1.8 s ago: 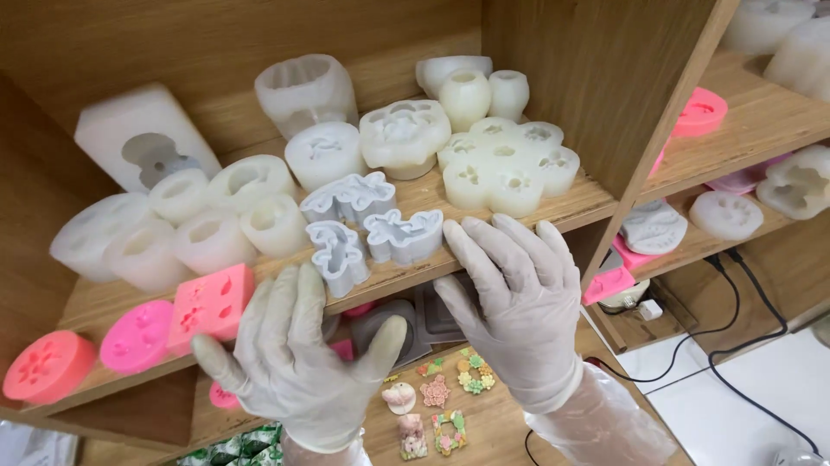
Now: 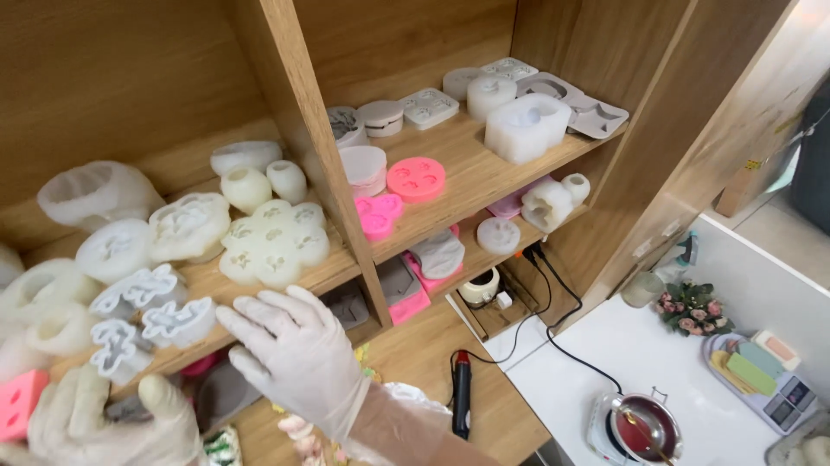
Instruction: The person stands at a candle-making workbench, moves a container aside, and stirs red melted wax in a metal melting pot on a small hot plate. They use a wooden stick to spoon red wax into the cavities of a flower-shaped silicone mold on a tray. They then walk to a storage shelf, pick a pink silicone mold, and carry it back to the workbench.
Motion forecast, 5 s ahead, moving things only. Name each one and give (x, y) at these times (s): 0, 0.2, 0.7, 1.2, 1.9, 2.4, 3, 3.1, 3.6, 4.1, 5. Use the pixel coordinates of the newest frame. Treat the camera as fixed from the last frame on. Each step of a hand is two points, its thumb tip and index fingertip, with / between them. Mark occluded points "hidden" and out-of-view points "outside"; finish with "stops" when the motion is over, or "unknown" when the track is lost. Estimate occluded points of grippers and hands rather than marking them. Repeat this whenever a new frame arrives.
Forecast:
right hand: (234, 355)/(223, 312) (259, 365)/(240, 313) (272, 367)/(249, 326) (268, 349)/(243, 318) (268, 334)/(257, 314) (295, 312)/(278, 305) (281, 319)/(252, 306) (278, 316)/(247, 304) (282, 310)/(246, 302) (288, 350)/(259, 326) outside

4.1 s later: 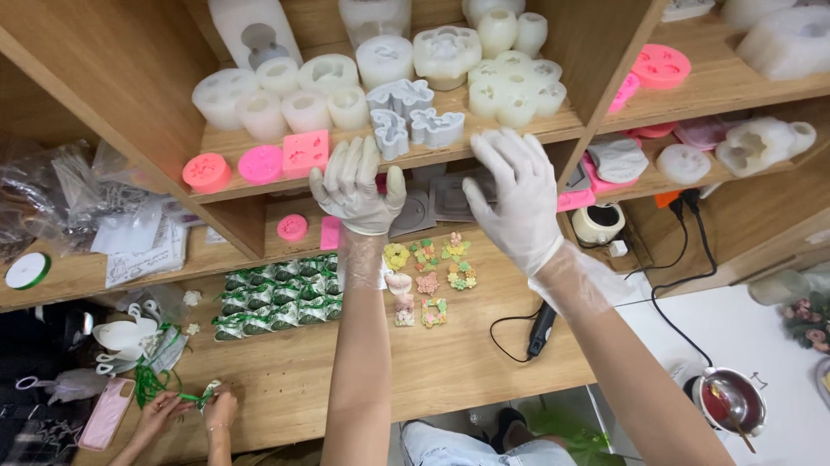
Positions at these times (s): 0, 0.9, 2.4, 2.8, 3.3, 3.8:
left hand: (394, 163)/(372, 142) (397, 171)/(373, 154) (609, 173)/(581, 136) (588, 183)/(561, 163) (585, 179)/(566, 162) (573, 174)/(575, 163)
right hand: (471, 185)/(475, 150) outside (686, 148)/(709, 123) (664, 146)/(699, 139) (684, 142)/(706, 140) (681, 142)/(711, 135)

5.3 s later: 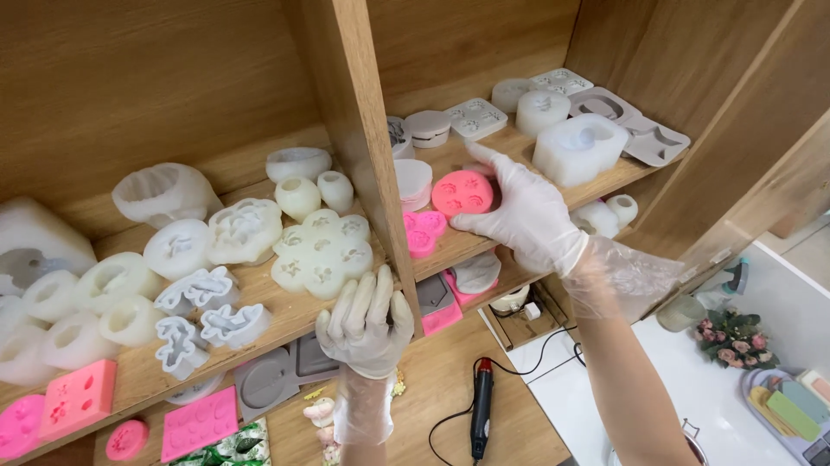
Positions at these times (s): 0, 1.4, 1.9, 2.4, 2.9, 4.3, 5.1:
round coral four-flower silicone mold: (463, 194) (477, 176) (468, 190) (470, 196) (445, 213) stops
pink three-lobed silicone mold: (421, 232) (421, 232) (421, 232) (421, 232) (426, 234) (456, 213) (449, 201)
left hand: (389, 288)/(386, 273) (391, 288)/(390, 275) (392, 287)/(389, 274) (388, 289)/(389, 275) (399, 295)/(392, 278) (364, 349)/(327, 323) (196, 435)/(149, 440)
right hand: (456, 227)/(472, 148) (462, 214)/(509, 127) (459, 213)/(480, 145) (475, 195)/(484, 148) (433, 253)/(439, 194) (449, 239)/(466, 198) (438, 229)/(455, 191)

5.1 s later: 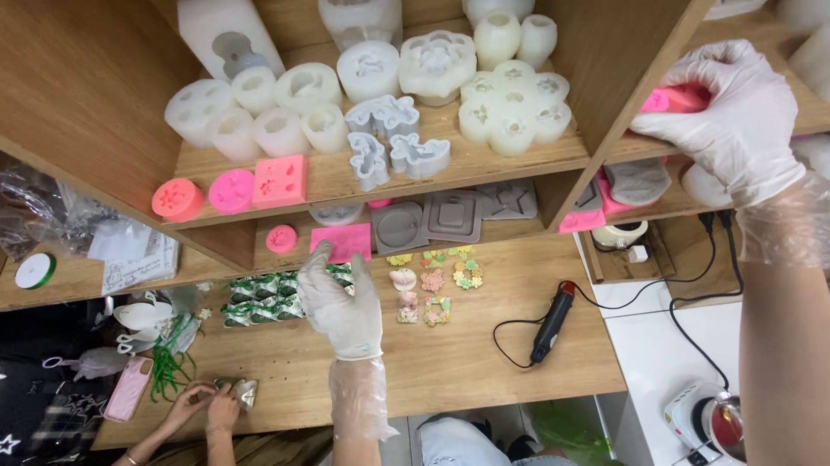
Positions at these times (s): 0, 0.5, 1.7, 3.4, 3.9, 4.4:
pink three-lobed silicone mold: (660, 101) (620, 94) (632, 97) hidden hidden hidden
small round pink silicone mold: (380, 203) (372, 217) (534, 324) (420, 220) (395, 185) (404, 203)
left hand: (358, 256)/(328, 246) (389, 208)/(335, 191) (537, 330)/(510, 290) (435, 234)/(407, 201) (406, 188)/(393, 180) (415, 207)/(406, 195)
right hand: (633, 131)/(670, 92) (608, 117)/(634, 83) (621, 116)/(652, 80) unknown

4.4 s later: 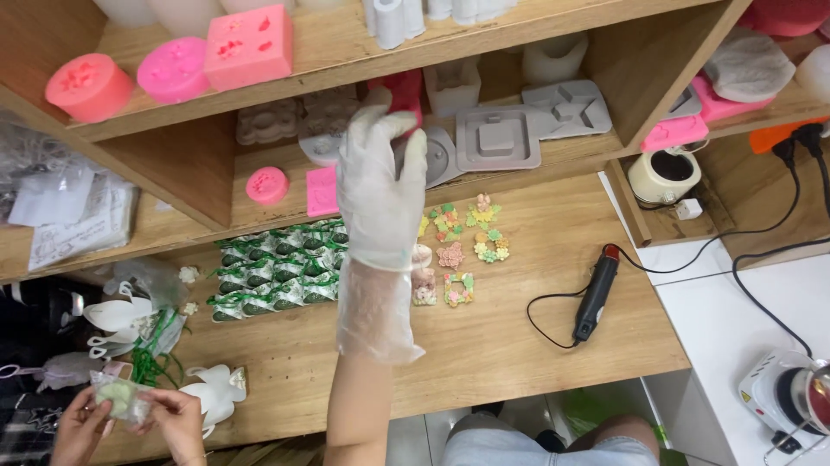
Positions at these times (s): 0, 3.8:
left hand: (417, 138)/(406, 120) (616, 406)/(641, 381)
right hand: (755, 24)/(764, 19) outside

